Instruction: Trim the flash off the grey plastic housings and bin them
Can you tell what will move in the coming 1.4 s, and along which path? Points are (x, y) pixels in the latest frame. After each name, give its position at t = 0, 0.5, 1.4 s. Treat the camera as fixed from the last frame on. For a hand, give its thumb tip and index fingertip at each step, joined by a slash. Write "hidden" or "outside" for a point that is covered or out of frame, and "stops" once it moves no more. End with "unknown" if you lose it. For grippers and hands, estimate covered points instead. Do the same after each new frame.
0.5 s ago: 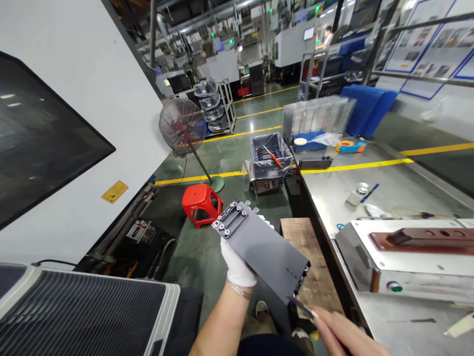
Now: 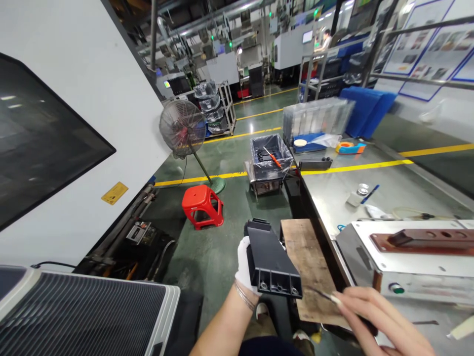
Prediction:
dark grey plastic housing: (270, 259) (265, 262) (226, 238)
small trimming knife with pale handle: (335, 300) (303, 300) hidden
left hand: (253, 235)/(271, 238) (249, 237)/(267, 242) (213, 223)/(227, 224)
right hand: (341, 304)/(332, 298) (315, 301)/(307, 297) unknown

